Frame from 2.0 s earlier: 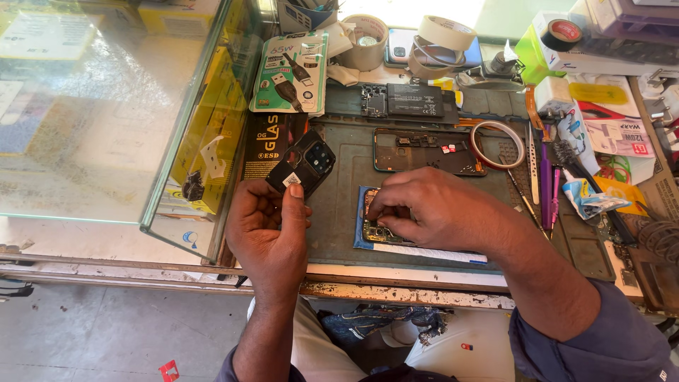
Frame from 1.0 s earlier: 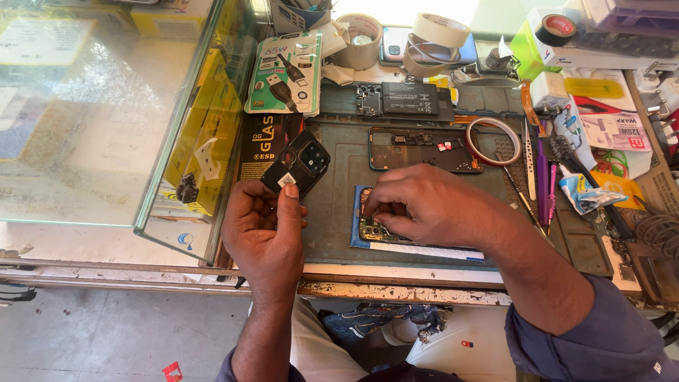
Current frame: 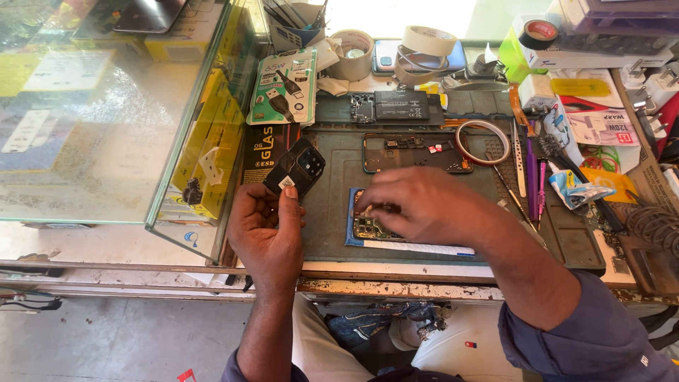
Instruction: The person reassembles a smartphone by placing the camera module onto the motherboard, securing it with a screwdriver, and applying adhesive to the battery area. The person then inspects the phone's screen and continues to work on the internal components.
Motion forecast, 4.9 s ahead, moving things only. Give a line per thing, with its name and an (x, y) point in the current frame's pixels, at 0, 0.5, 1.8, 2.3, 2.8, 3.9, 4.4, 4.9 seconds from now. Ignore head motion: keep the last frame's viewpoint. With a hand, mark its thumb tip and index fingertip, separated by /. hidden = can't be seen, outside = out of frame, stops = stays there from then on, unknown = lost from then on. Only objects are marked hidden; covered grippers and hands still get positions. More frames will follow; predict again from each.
black plastic motherboard cover with white sticker: (296, 170) (352, 173) (362, 205) (333, 208) (378, 180) (407, 174) (415, 174) (380, 188)
left hand: (289, 188)/(279, 192) (347, 196)/(339, 198) (326, 193)/(326, 180) (296, 210)/(302, 196) (287, 210)/(289, 202) (318, 225)/(324, 215) (331, 225)/(343, 208) (313, 208)/(320, 191)
right hand: (375, 217)/(366, 209) (376, 217)/(380, 150) (371, 240)/(366, 189) (345, 241)/(345, 198) (380, 212)/(388, 171) (408, 207)/(418, 166) (415, 207)/(427, 168) (384, 223)/(392, 180)

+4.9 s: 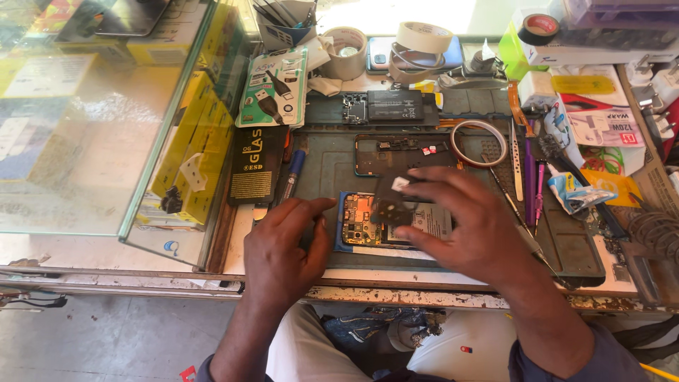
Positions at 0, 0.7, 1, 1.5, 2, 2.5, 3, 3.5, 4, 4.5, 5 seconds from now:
black plastic motherboard cover with white sticker: (395, 198) (350, 216) (349, 217) (350, 217) (350, 218) (352, 217) (354, 217) (354, 213) (359, 219) stops
grey precision screwdriver: (534, 246) (534, 246) (534, 246) (534, 246) (534, 246) (534, 246) (534, 246) (534, 246) (534, 246) (501, 231) (519, 153)
left hand: (322, 221)/(330, 203) (297, 228)/(306, 212) (298, 230)/(305, 214) (302, 232)/(310, 217) (317, 231)/(314, 216) (324, 236)/(326, 206) (329, 235)/(328, 212) (323, 237)/(332, 218) (348, 232)/(339, 235) (359, 241)/(361, 224) (352, 248)/(357, 226)
right hand: (400, 236)/(408, 190) (345, 253)/(344, 209) (344, 252)/(343, 208) (349, 252)/(343, 209) (349, 249)/(346, 211) (349, 250)/(347, 212) (356, 242)/(349, 210) (362, 249)/(358, 214) (484, 207)/(478, 180) (517, 256)/(523, 225) (501, 183)/(513, 164)

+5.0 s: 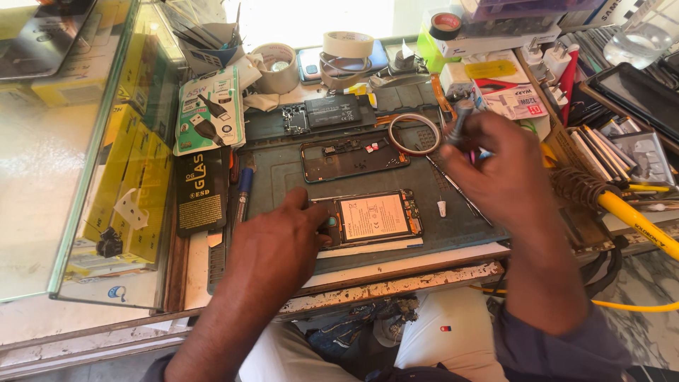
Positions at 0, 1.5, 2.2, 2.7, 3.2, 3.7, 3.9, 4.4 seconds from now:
grey precision screwdriver: (459, 125) (413, 115) (398, 120) (390, 122) (375, 185) (361, 217) (358, 219) (358, 223)
left hand: (328, 237)/(329, 217) (333, 229)/(335, 206) (322, 230)/(326, 207) (319, 235)/(324, 206) (321, 231)/(317, 215) (314, 229)/(311, 218) stops
right hand: (448, 150)/(455, 131) (403, 132)/(419, 86) (392, 135)/(403, 101) (388, 134)/(398, 98) (378, 202)/(385, 152) (361, 231)/(369, 203) (361, 233)/(368, 207) (359, 236)/(365, 213)

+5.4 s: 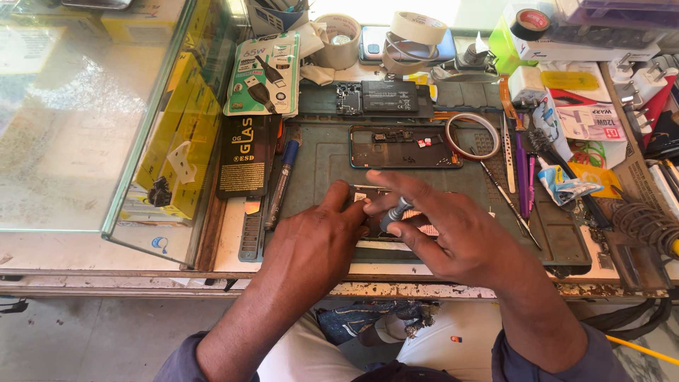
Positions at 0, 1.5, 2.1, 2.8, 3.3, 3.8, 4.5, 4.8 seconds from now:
grey precision screwdriver: (395, 213) (393, 205) (485, 185) (457, 229) (470, 216) (497, 148) (447, 121) (432, 124)
left hand: (360, 228)/(360, 217) (356, 230)/(355, 219) (353, 235)/(361, 215) (368, 238)/(371, 212) (365, 239)/(370, 213) (370, 246)/(372, 219) (359, 237)/(360, 211) (358, 232)/(360, 203)
right hand: (392, 232)/(377, 174) (379, 230)/(375, 165) (460, 200)/(462, 145) (452, 241)/(442, 216) (451, 224)/(453, 197) (485, 165)/(485, 144) (433, 133)/(457, 85) (420, 140)/(431, 94)

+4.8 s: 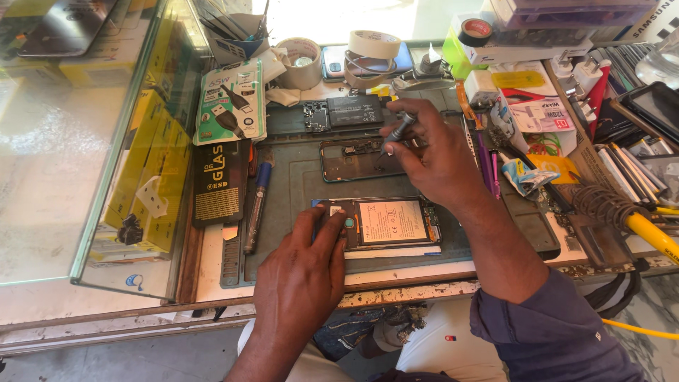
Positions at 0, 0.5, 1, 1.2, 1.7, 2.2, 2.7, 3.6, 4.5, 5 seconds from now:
grey precision screwdriver: (397, 132) (396, 132) (380, 182) (374, 197) (380, 194) (382, 191) (390, 170) (382, 169) (375, 176) (360, 175)
left hand: (339, 243)/(338, 213) (339, 242)/(338, 216) (351, 242)/(335, 228) (353, 236)/(336, 225) (345, 235)/(340, 228) (348, 235)/(342, 227) (350, 247)/(346, 241) (342, 240)/(339, 228) stops
right hand: (388, 147)/(392, 104) (390, 144)/(399, 101) (380, 194)/(389, 162) (378, 208)/(387, 177) (384, 207)/(394, 177) (385, 204)/(394, 172) (385, 187)/(391, 144) (377, 184)/(382, 146) (374, 195)/(368, 159) (356, 197)/(344, 147)

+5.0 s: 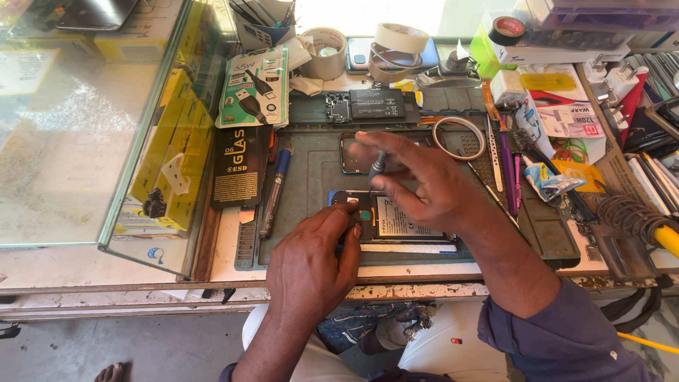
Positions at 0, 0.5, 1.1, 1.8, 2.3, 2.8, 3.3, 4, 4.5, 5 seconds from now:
grey precision screwdriver: (379, 164) (379, 163) (379, 163) (385, 166) (410, 176) (396, 195) (393, 196) (390, 200) (398, 185) (395, 184)
left hand: (352, 231)/(351, 214) (350, 232)/(349, 216) (352, 228)/(350, 217) (357, 231)/(355, 215) (362, 236)/(358, 232) (367, 234)/(363, 227) (367, 234)/(363, 227) (365, 235)/(362, 227) (364, 235)/(343, 203) (335, 230)/(340, 214)
right hand: (372, 187)/(365, 135) (371, 184)/(361, 135) (373, 175)/(365, 132) (379, 181)/(370, 137) (404, 194)/(414, 132) (388, 218)/(384, 164) (385, 219)/(381, 168) (382, 223)/(381, 172) (387, 204)/(395, 151) (385, 202)/(391, 149)

